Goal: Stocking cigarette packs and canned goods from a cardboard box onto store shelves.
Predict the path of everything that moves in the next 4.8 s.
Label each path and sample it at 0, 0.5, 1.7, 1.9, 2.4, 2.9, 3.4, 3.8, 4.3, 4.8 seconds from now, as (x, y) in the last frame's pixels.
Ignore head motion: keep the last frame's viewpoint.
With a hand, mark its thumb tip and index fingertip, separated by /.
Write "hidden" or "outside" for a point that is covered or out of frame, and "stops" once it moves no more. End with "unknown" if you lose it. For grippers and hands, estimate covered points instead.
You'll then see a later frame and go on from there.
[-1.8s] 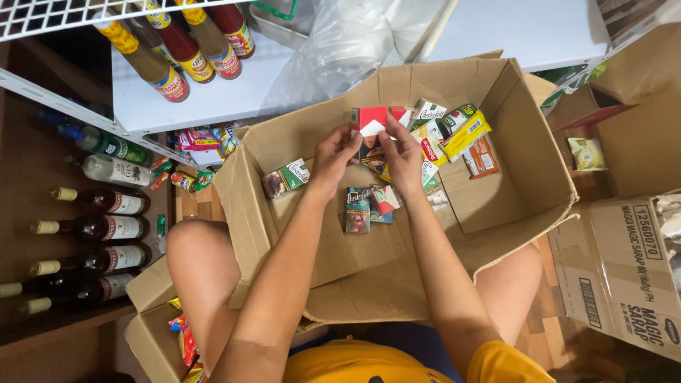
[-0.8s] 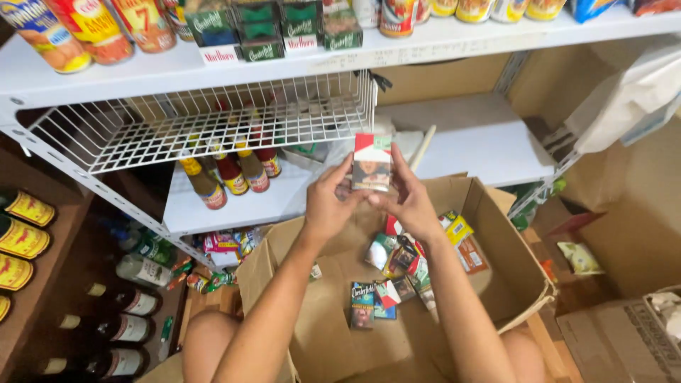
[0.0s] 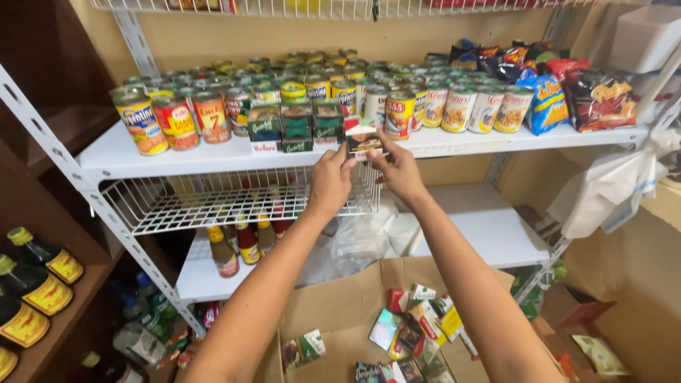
dark green and black cigarette pack: (384, 329) (384, 329) (384, 329) (384, 329) (384, 329) (384, 329) (384, 329) (384, 329) (392, 335) (389, 342)
left hand: (353, 161)/(348, 141) (355, 153)/(348, 157) (353, 145)/(342, 158) (354, 148)/(344, 159) (358, 147)/(344, 165) (356, 144)/(346, 162) (370, 275)/(378, 290) outside/(376, 380) (381, 382)/(366, 344) (393, 378)/(381, 353)
right hand: (369, 153)/(376, 129) (370, 145)/(378, 132) (372, 143)/(375, 130) (372, 146)/(375, 133) (379, 155)/(389, 131) (369, 164)/(375, 136) (436, 301)/(438, 291) (407, 351)/(406, 339) (397, 360)/(402, 344) (400, 357)/(401, 353)

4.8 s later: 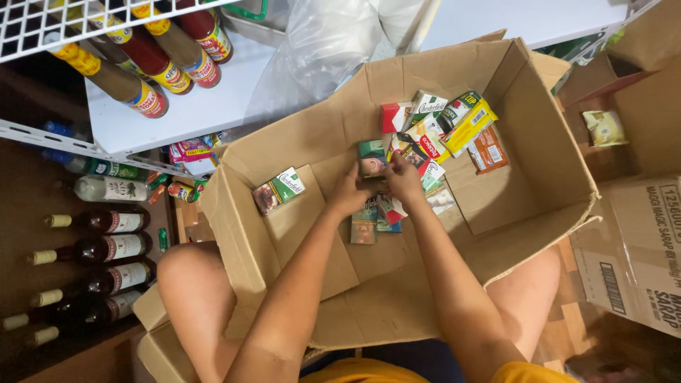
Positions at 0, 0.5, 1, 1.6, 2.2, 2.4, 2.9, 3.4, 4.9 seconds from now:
dark green and black cigarette pack: (371, 159) (366, 154) (366, 143) (368, 144) (373, 135) (368, 126) (356, 78) outside outside
left hand: (375, 190)/(362, 165) (361, 161)/(357, 159) (351, 145)/(357, 135) (356, 145)/(354, 128) (364, 162)/(354, 111) (368, 162)/(346, 106) (352, 127)/(330, 48) outside outside
right hand: (385, 167)/(385, 162) (382, 157)/(380, 148) (368, 154)/(356, 155) (394, 136)/(381, 132) (393, 136)/(398, 108) (388, 137)/(395, 105) (373, 122)/(385, 54) outside outside

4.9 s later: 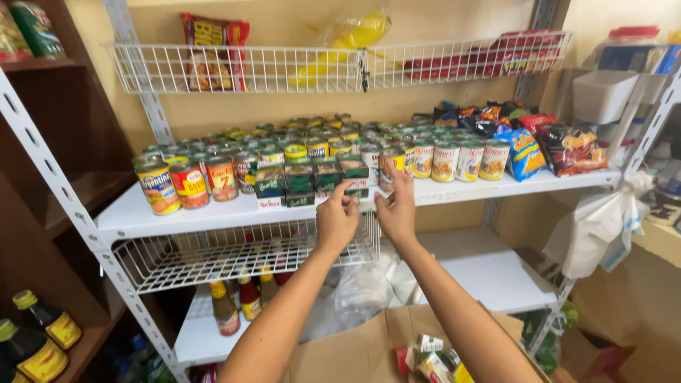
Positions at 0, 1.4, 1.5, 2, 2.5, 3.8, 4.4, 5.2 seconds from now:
green and white Chesterfield cigarette pack: outside outside outside outside outside (385, 368) (388, 372) (393, 377)
red and white Marlboro cigarette pack: outside outside outside outside (379, 369) hidden hidden hidden
left hand: (357, 200)/(352, 184) outside outside outside outside (372, 368)/(379, 366) outside/(379, 377) outside/(382, 368)
right hand: (378, 198)/(389, 161) (421, 378)/(419, 364) (426, 381)/(423, 376) outside outside (401, 380)/(397, 355) (410, 376)/(398, 369) (402, 378)/(395, 364)

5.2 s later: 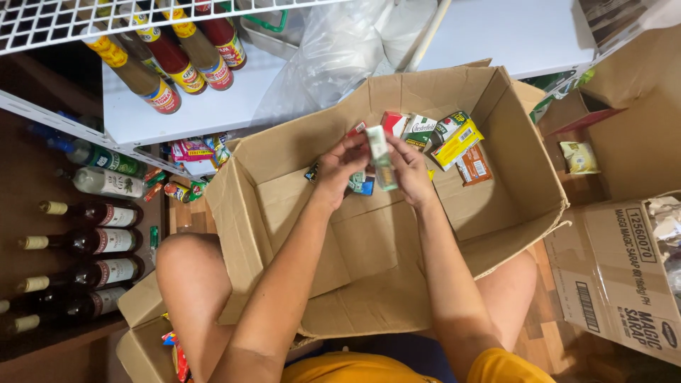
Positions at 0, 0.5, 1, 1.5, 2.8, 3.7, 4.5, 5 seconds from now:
green and white Chesterfield cigarette pack: (382, 157) (382, 144) (301, 45) outside outside outside outside outside
left hand: (366, 159)/(365, 138) (379, 177)/(360, 121) (285, 94)/(269, 41) outside outside outside outside outside
right hand: (388, 149)/(382, 134) (390, 133)/(393, 112) (306, 116)/(316, 31) outside outside outside outside outside

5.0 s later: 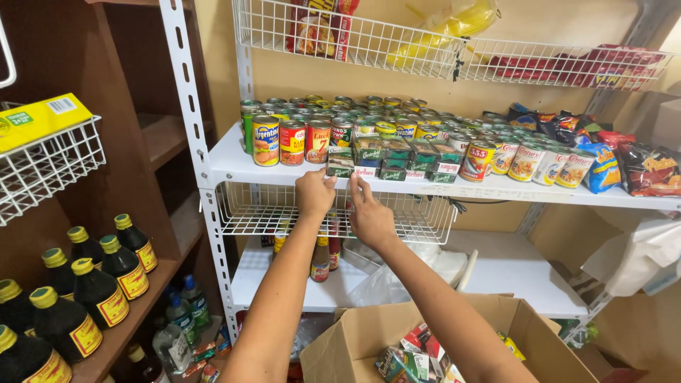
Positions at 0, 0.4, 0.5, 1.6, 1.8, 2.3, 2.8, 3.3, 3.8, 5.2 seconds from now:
green and white Chesterfield cigarette pack: (339, 163) (340, 162) (341, 162) (370, 168) stops
red and white Marlboro cigarette pack: hidden hidden hidden (448, 336) (448, 336) (449, 343) (457, 336) (454, 331) (449, 329) (467, 294)
left hand: (335, 177)/(328, 171) (336, 177)/(331, 170) (336, 177)/(331, 168) (408, 336)/(403, 326) (412, 363)/(406, 340) (427, 367)/(423, 342) (434, 346)/(427, 335) (431, 324)/(438, 327) (429, 327)/(424, 316) (461, 321)/(442, 281)
right hand: (355, 217)/(356, 175) (356, 214)/(356, 173) (355, 215)/(356, 173) (463, 345)/(465, 324) (456, 357)/(458, 340) (439, 379)/(456, 346) (452, 361)/(456, 347) (466, 345)/(443, 337) (458, 341)/(455, 325) (466, 323)/(470, 292)

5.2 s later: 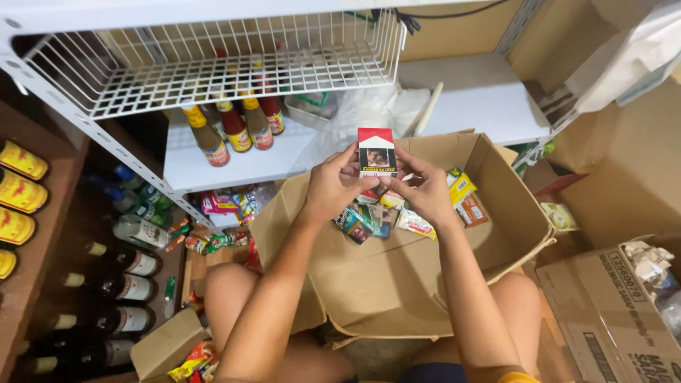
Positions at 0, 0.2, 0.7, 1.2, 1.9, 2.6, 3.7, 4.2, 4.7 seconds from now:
red and white Marlboro cigarette pack: (377, 153) (357, 135) (264, 52) outside outside outside outside outside hidden
left hand: (376, 181)/(359, 140) (358, 165)/(338, 123) (261, 93)/(244, 53) (215, 29)/outside outside (219, 12)/outside (299, 83)/(283, 40) (381, 183)/(373, 164) (378, 228)/(378, 205)
right hand: (384, 181)/(393, 146) (369, 165)/(379, 130) (285, 89)/(296, 49) (246, 27)/outside (236, 6)/outside (235, 29)/outside (332, 90)/(325, 70) (413, 174)/(409, 162) (403, 223)/(406, 205)

